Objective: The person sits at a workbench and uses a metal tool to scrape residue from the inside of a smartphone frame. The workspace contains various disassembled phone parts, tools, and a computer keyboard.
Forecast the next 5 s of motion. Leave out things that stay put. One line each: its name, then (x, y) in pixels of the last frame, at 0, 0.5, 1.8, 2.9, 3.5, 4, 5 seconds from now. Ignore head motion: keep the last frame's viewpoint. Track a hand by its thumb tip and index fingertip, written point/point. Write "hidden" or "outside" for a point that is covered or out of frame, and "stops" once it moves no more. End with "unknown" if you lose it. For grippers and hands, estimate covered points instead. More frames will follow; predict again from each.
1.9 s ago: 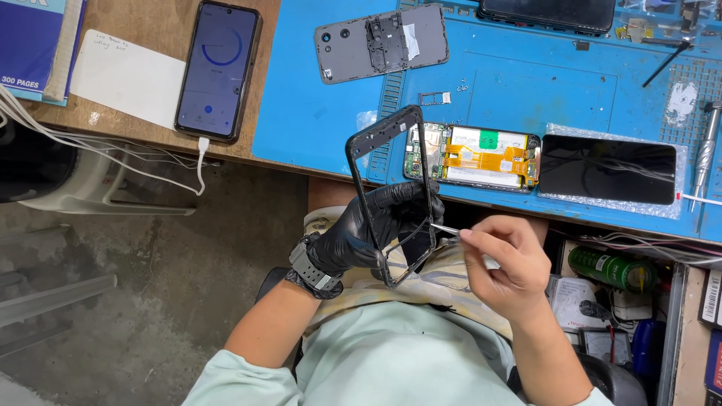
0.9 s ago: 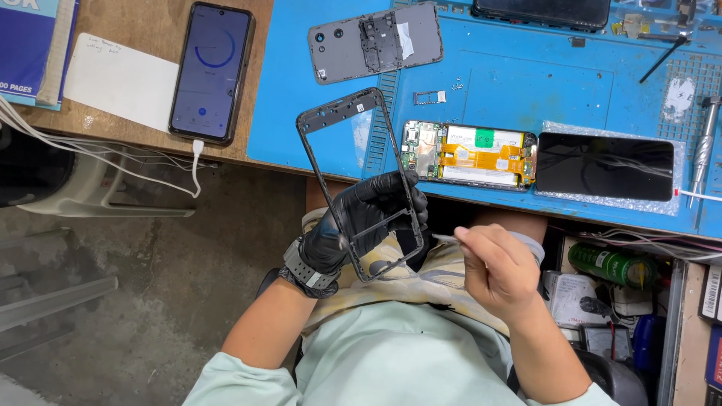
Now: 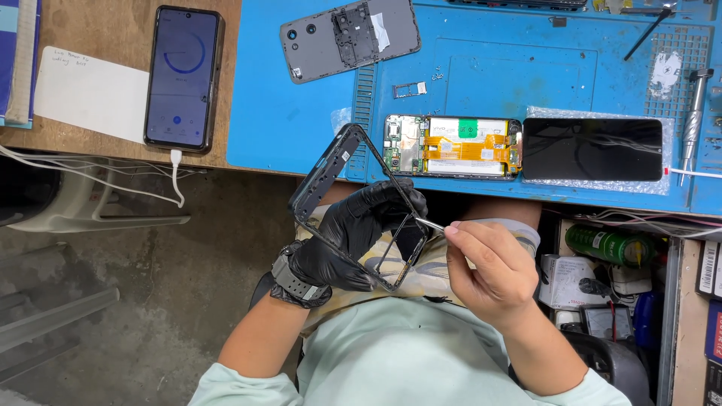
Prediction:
black smartphone frame: (361, 209) (365, 210) (356, 196) (354, 205) (361, 203) (364, 202) (333, 189)
metal tweezers: (438, 227) (434, 239) (434, 242) (434, 239) (432, 239) (433, 244) (436, 267)
left hand: (380, 261)/(421, 189) (360, 283)/(411, 196) (353, 257)/(410, 183) (371, 257)/(415, 194) (339, 261)/(407, 191) (342, 264)/(408, 187) (331, 254)/(382, 166)
right hand: (454, 229)/(443, 234) (460, 237)/(439, 236) (443, 242)/(439, 247) (456, 240)/(443, 243) (454, 235)/(435, 231) (445, 240)/(436, 236) (438, 280)/(429, 254)

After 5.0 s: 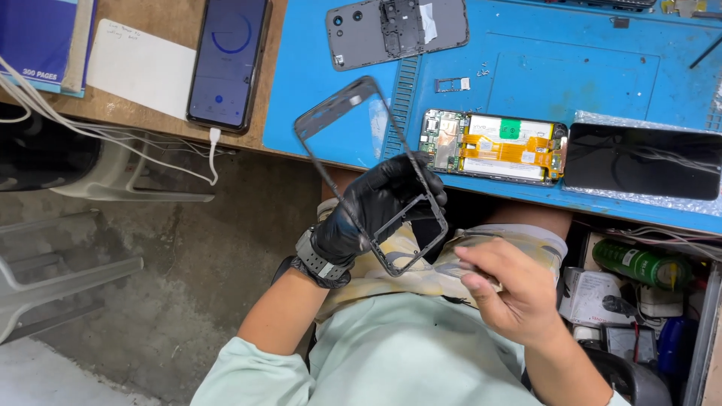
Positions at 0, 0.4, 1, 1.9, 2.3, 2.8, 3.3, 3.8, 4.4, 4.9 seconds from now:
black smartphone frame: (375, 177) (378, 197) (392, 165) (398, 142) (410, 143) (416, 138) (424, 141) (382, 139) (382, 147) (363, 173)
metal tweezers: (468, 266) (487, 226) (513, 216) (451, 254) (451, 255) (453, 258) (451, 258) (449, 245) (449, 245) (456, 238)
left hand: (369, 241)/(425, 158) (410, 282)/(443, 171) (449, 252)/(442, 236) (422, 232)/(424, 226) (425, 234)/(428, 228) (419, 232)/(426, 220) (422, 235)/(425, 228) (415, 225)/(412, 211) (430, 229)/(435, 229) (426, 230)/(433, 226)
right hand: (470, 279)/(462, 252) (454, 240)/(441, 247) (491, 220)/(467, 215) (480, 279)/(472, 257) (482, 280)/(471, 257) (483, 284)/(473, 261) (482, 283)/(472, 262) (472, 263)/(466, 247) (459, 256)/(449, 244) (464, 250)/(457, 229)

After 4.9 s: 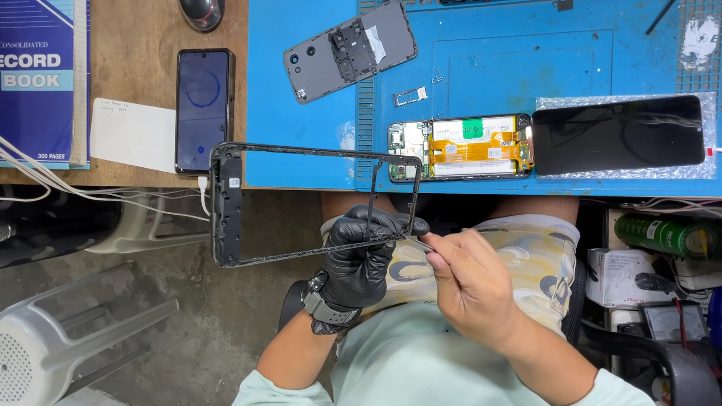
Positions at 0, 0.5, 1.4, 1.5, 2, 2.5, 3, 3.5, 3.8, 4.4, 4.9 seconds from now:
black smartphone frame: (319, 203) (319, 197) (324, 221) (322, 224) (313, 216) (328, 226) (325, 218) (377, 184) (376, 188) (366, 205) (374, 204)
metal tweezers: (426, 248) (427, 252) (435, 261) (430, 252) (426, 249) (424, 242) (425, 243) (451, 235) (462, 253) (451, 242) (457, 244)
left hand: (387, 247)/(395, 242) (388, 245)/(398, 239) (390, 241)/(399, 228) (396, 239)/(407, 234) (386, 237)/(389, 230) (399, 237)/(410, 233) (397, 236)/(404, 230) (423, 242)/(424, 230) (431, 242)/(440, 237) (427, 235)/(424, 226) (431, 236)/(432, 227)
right hand: (435, 258)/(427, 239) (432, 263)/(431, 239) (426, 257)/(436, 252) (435, 250)/(433, 249) (440, 252)/(432, 241) (436, 250)/(428, 237) (429, 252)/(431, 237) (457, 244)/(460, 230) (453, 252)/(463, 248) (459, 250)/(464, 242) (459, 256)/(467, 241)

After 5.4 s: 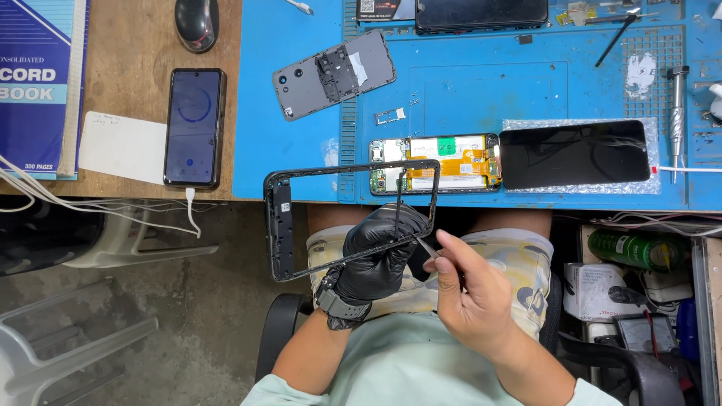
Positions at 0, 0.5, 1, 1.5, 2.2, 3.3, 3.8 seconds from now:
black smartphone frame: (354, 217) (352, 217) (358, 218) (360, 221) (358, 190) (411, 179) (412, 184)
right hand: (445, 264)/(445, 238) (430, 268)/(430, 251) (442, 272)/(448, 248) (448, 272)/(439, 248) (448, 273)/(433, 259) (451, 273)/(431, 247) (450, 274)/(433, 249)

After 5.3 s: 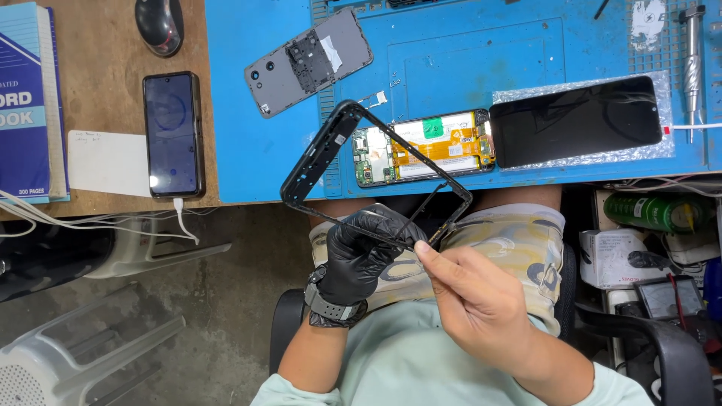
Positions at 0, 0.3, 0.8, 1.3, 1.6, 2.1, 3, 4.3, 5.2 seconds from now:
black smartphone frame: (378, 180) (378, 187) (381, 179) (388, 182) (391, 179) (391, 176) (379, 181) (388, 182) (392, 185)

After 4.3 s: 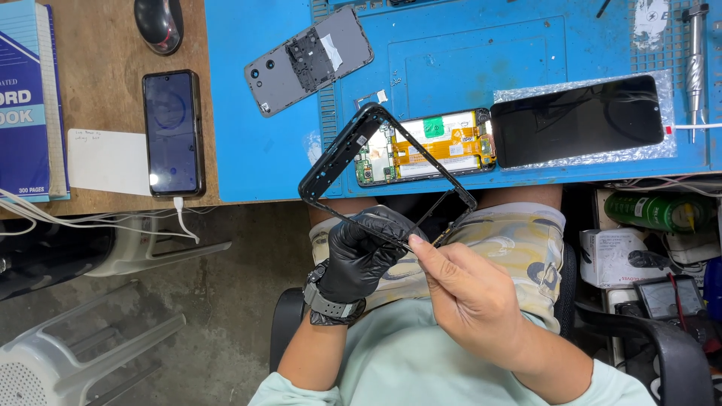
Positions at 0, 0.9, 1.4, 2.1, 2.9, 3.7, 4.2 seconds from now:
metal tweezers: (410, 248) (415, 246) (432, 258) (415, 252) (485, 290) (418, 254) (417, 256)
right hand: (431, 263)/(418, 242) (433, 258)/(422, 237) (438, 268)/(434, 239) (442, 264)/(422, 246) (484, 291)/(491, 270) (445, 268)/(429, 247) (442, 269)/(429, 251)

